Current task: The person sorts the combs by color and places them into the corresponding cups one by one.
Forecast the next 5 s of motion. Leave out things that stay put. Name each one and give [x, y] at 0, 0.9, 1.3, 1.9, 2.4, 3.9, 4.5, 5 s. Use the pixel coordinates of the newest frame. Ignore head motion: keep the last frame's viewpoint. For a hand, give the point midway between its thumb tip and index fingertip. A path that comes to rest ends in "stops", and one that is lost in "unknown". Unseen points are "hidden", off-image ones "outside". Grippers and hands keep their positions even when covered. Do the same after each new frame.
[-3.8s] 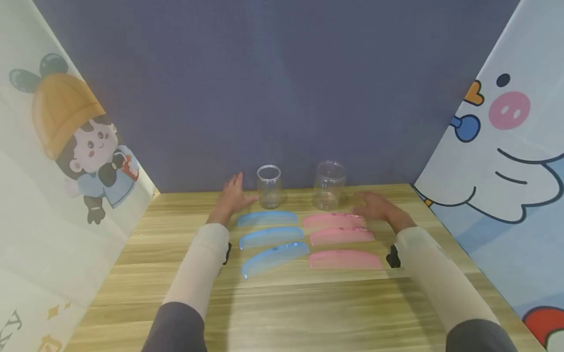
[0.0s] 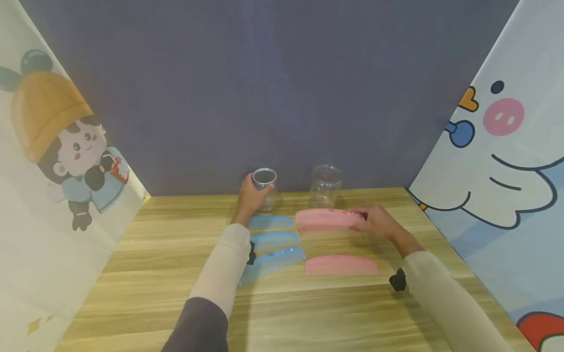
medium pink comb: [330, 218] [320, 186] [312, 179] [298, 172] [284, 168] [271, 179] stops
right hand: [352, 221] [342, 191] [334, 182] [315, 171] [298, 157] [330, 164] [350, 184] [348, 206]

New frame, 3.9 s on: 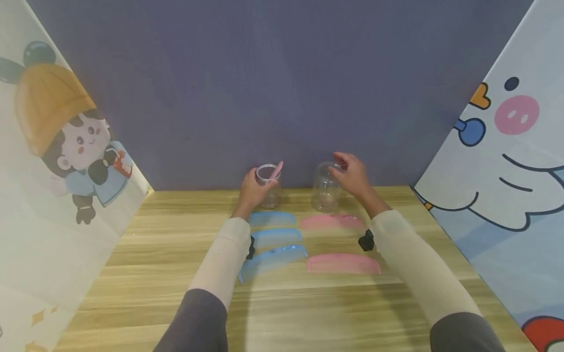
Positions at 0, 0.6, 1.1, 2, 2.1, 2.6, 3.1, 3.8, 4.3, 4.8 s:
small pink comb: [332, 222] [332, 222] [332, 222] [332, 222] [332, 222] [332, 221] [332, 221] [331, 218] [331, 211] [330, 201]
right hand: [335, 161] [354, 182] [352, 204] [356, 228] [355, 228] [353, 226] [354, 226] [352, 219] [354, 212] [354, 201]

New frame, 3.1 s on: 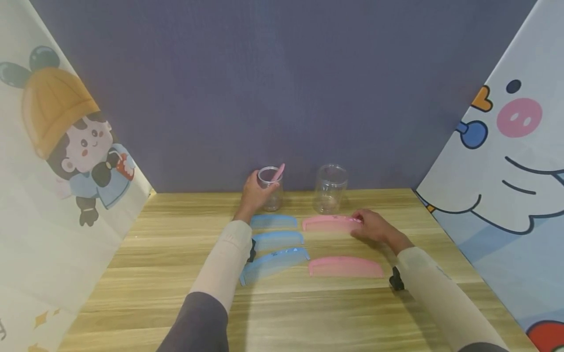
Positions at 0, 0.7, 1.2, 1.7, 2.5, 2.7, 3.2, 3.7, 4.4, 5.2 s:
small pink comb: [334, 223] [333, 220] [334, 214] [332, 203] [324, 168] [319, 161] [304, 157] [292, 158] [276, 175] [276, 175]
right hand: [356, 228] [354, 221] [356, 214] [356, 203] [349, 168] [343, 162] [324, 153] [307, 145] [297, 145] [327, 186]

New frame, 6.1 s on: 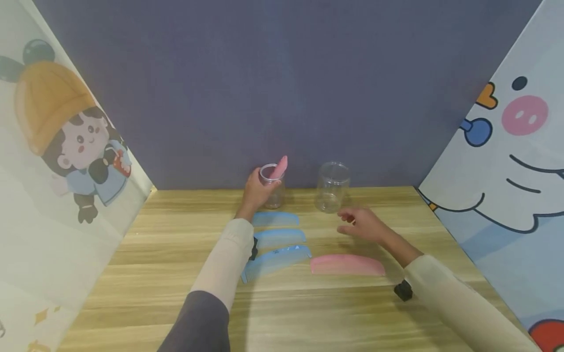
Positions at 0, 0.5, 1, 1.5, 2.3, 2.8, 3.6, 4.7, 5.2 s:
large pink comb: [347, 264] [347, 264] [346, 264] [346, 265] [349, 263] [349, 261] [350, 249] [342, 204] [329, 176]
right hand: [342, 224] [348, 248] [359, 262] [369, 272] [371, 271] [372, 266] [376, 250] [370, 204] [356, 179]

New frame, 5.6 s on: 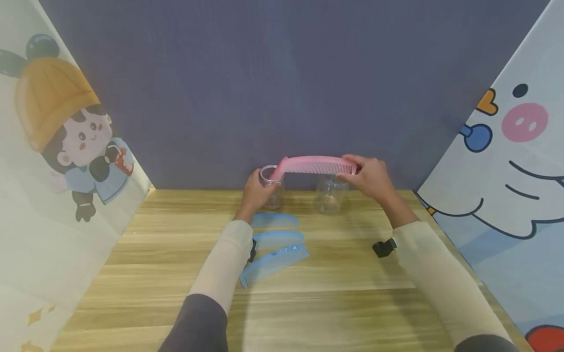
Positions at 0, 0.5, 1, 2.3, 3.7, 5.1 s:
large pink comb: [318, 165] [311, 157] [300, 153] [287, 172] stops
left hand: [272, 176] [272, 177] [272, 176] [271, 177] [255, 200] [255, 223]
right hand: [344, 167] [330, 155] [312, 143] [328, 154] [342, 176] [341, 176]

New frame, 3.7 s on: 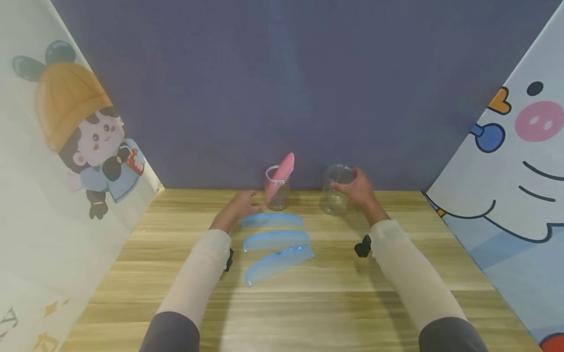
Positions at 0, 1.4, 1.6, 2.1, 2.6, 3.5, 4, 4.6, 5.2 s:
small blue comb: [273, 220] [278, 219] [279, 219] [279, 215] [283, 211] [294, 181] [308, 171] [317, 168] [338, 185]
left hand: [262, 200] [261, 223] [262, 221] [263, 215] [269, 208] [278, 180] [293, 169] [307, 162] [312, 167]

